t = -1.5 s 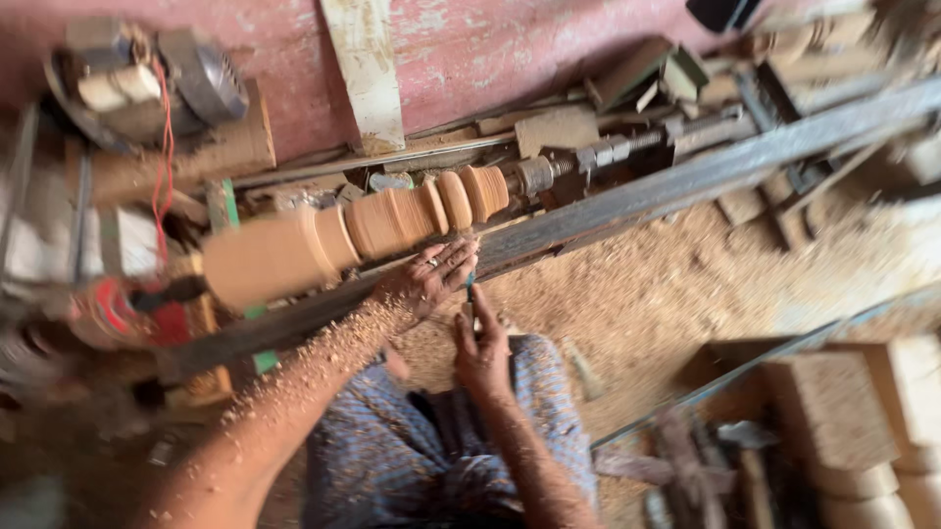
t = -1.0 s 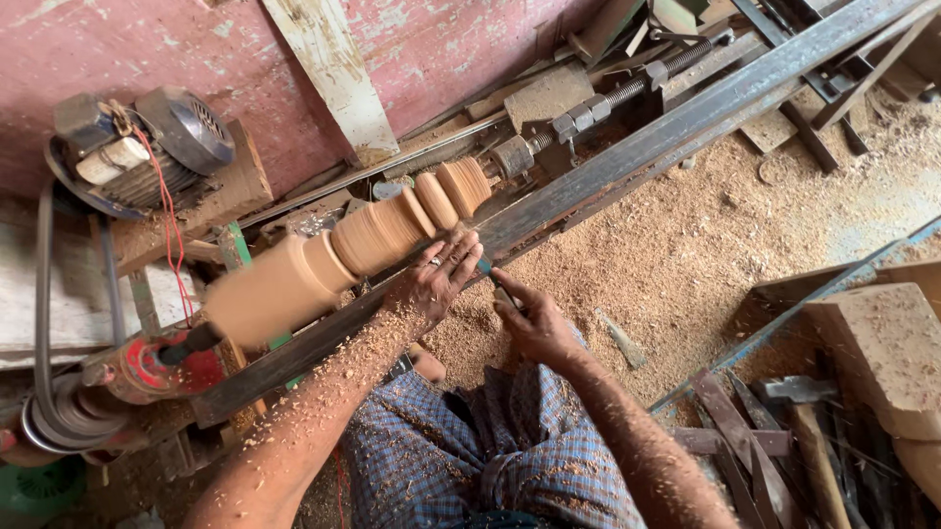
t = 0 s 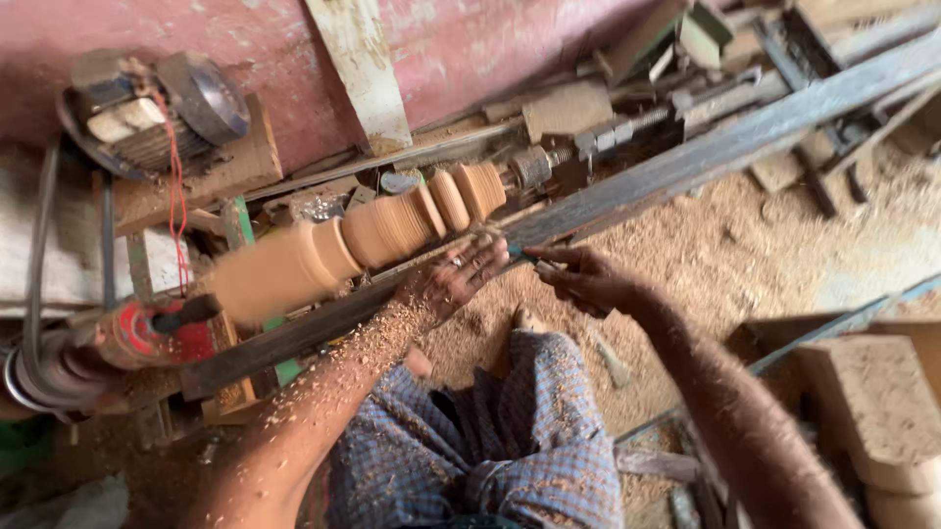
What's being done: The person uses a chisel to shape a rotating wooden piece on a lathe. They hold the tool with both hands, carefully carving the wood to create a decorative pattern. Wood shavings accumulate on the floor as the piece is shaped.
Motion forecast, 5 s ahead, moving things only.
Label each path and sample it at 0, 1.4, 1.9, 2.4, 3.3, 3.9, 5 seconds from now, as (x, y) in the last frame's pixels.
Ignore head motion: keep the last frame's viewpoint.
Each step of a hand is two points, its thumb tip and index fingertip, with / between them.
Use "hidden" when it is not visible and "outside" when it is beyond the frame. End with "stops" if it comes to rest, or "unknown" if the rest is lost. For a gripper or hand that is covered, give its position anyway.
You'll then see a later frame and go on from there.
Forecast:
narrow chisel with teal shank: (526, 254) (538, 273) (525, 280) (509, 295) (545, 257) (537, 253) (487, 305)
left hand: (469, 275)/(494, 243) (517, 266)/(521, 242) (512, 260)/(519, 239) (509, 261)/(510, 236) (498, 266)/(517, 241) (484, 273)/(500, 236) (495, 271)/(499, 253)
right hand: (547, 280)/(530, 254) (552, 291)/(540, 272) (526, 301)/(520, 272) (503, 313)/(509, 283) (556, 274)/(538, 253) (555, 267)/(537, 248) (473, 321)/(477, 291)

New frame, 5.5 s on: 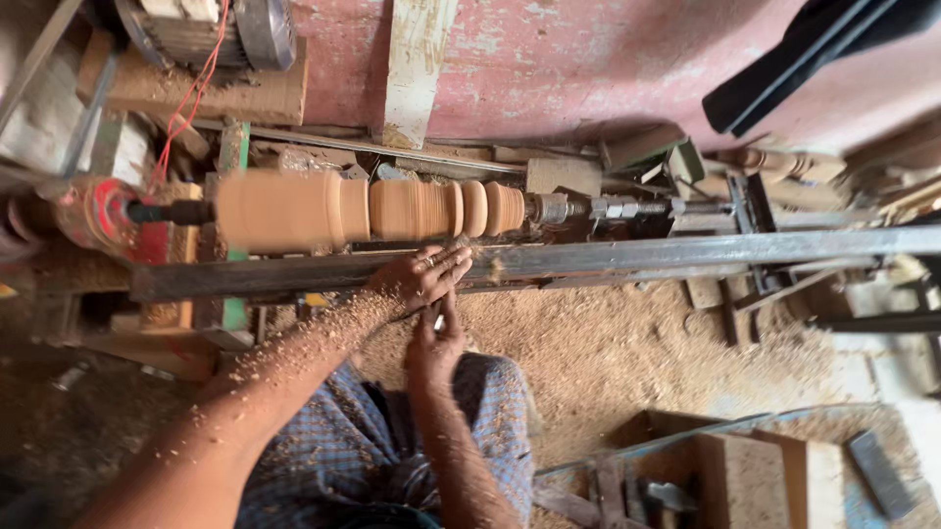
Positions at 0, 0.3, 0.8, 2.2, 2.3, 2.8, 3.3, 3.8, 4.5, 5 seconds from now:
narrow chisel with teal shank: (441, 304) (465, 294) (480, 290) (447, 306) (441, 303) (439, 297) (457, 300) (482, 289) (481, 290) (459, 295)
left hand: (463, 275)/(473, 256) (449, 276)/(472, 263) (455, 270)/(478, 254) (453, 294)/(472, 279) (432, 282)/(457, 266) (441, 287)/(469, 263) (444, 272)/(470, 267) (449, 271)/(477, 258) (460, 272)/(480, 254) (459, 271)/(468, 256)
right hand: (426, 308)/(447, 285) (458, 314)/(470, 287) (489, 302)/(489, 288) (430, 348)/(462, 301) (425, 332)/(452, 306) (423, 312)/(446, 292) (448, 324)/(458, 300) (486, 316)/(485, 292) (485, 308)/(484, 285) (449, 321)/(464, 296)

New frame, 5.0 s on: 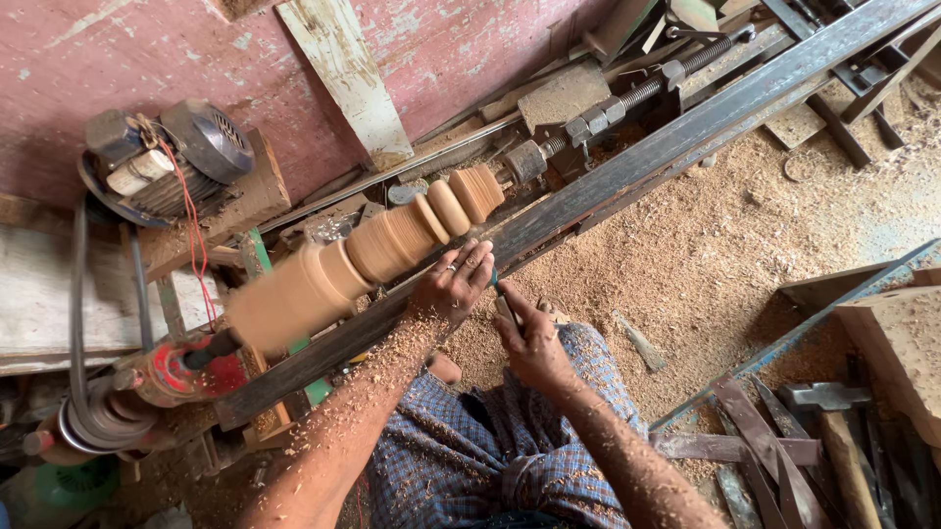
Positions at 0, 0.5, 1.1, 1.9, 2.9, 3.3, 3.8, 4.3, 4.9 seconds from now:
narrow chisel with teal shank: (498, 292) (494, 302) (489, 312) (522, 286) (562, 249) (553, 247) (547, 250) (546, 263) (525, 277)
left hand: (485, 270)/(486, 251) (487, 274)/(483, 257) (496, 265)/(485, 261) (497, 268)/(505, 247) (525, 251)/(529, 220) (517, 259)/(526, 236) (519, 259)/(520, 239) (521, 258)/(516, 244) (521, 246)/(510, 250)
right hand: (501, 322)/(506, 289) (490, 323)/(497, 285) (478, 331)/(490, 291) (519, 314)/(521, 278) (588, 264)/(570, 237) (579, 258)/(565, 240) (574, 266)/(560, 243) (569, 280)/(560, 258) (528, 302)/(529, 275)

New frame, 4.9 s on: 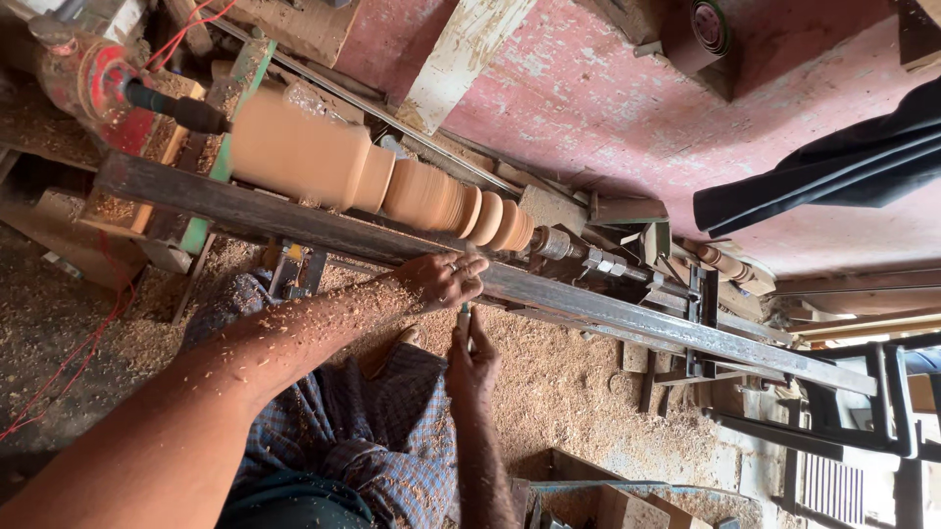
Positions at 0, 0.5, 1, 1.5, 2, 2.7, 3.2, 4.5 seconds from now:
narrow chisel with teal shank: (466, 309) (437, 307) (438, 297) (436, 294) (442, 301) (457, 303) (470, 300) (429, 298)
left hand: (481, 285)/(471, 280) (463, 285)/(466, 274) (425, 278)/(456, 271) (425, 281)/(453, 268) (428, 280)/(457, 268) (428, 273)/(464, 268) (440, 279)/(472, 270) (402, 274)/(434, 279)
right hand: (457, 329)/(469, 310) (424, 309)/(443, 293) (419, 323)/(442, 303) (417, 312)/(447, 296) (427, 315)/(448, 297) (455, 323)/(462, 303) (466, 324)/(466, 303) (433, 329)/(441, 300)

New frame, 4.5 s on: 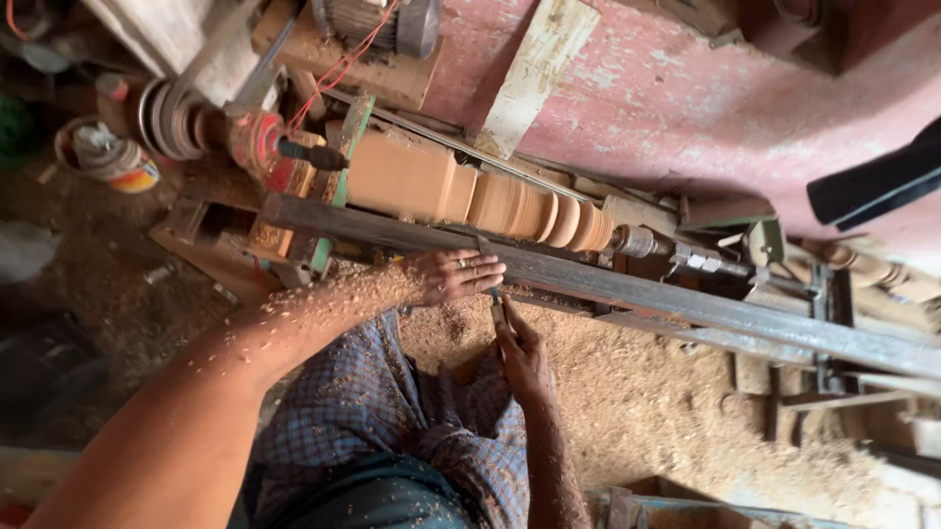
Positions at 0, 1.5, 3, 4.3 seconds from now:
narrow chisel with teal shank: (496, 298) (487, 288) (460, 290) (496, 275)
left hand: (469, 279)/(499, 280) (481, 272)/(496, 256) (465, 280)/(483, 267) (468, 267)/(486, 243)
right hand: (500, 327)/(507, 299) (485, 311)/(493, 289) (463, 299)/(473, 288) (505, 290)/(502, 268)

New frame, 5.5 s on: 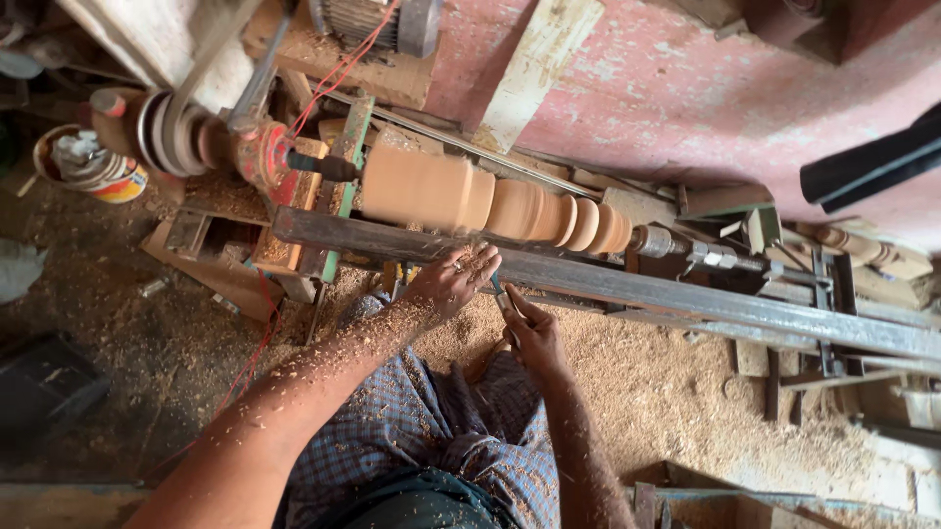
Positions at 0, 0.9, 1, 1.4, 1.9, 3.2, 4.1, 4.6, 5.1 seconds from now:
narrow chisel with teal shank: (498, 291) (488, 301) (488, 299) (490, 292) (493, 282) (520, 382) outside hidden hidden
wide flat steel chisel: hidden hidden hidden hidden hidden hidden outside (559, 372) (516, 327)
left hand: (475, 282)/(493, 262) (456, 292)/(487, 273) (455, 291)/(483, 267) (460, 289)/(485, 262) (466, 288)/(490, 256) (479, 315)/(482, 298) (465, 358)/(467, 338) (513, 361)/(533, 320) (502, 329)/(530, 309)
right hand: (506, 312)/(508, 288) (491, 325)/(499, 296) (493, 312)/(500, 284) (494, 307)/(498, 281) (499, 298)/(502, 273) (507, 406)/(538, 386) outside (544, 410)/(559, 390) (507, 359)/(520, 336)

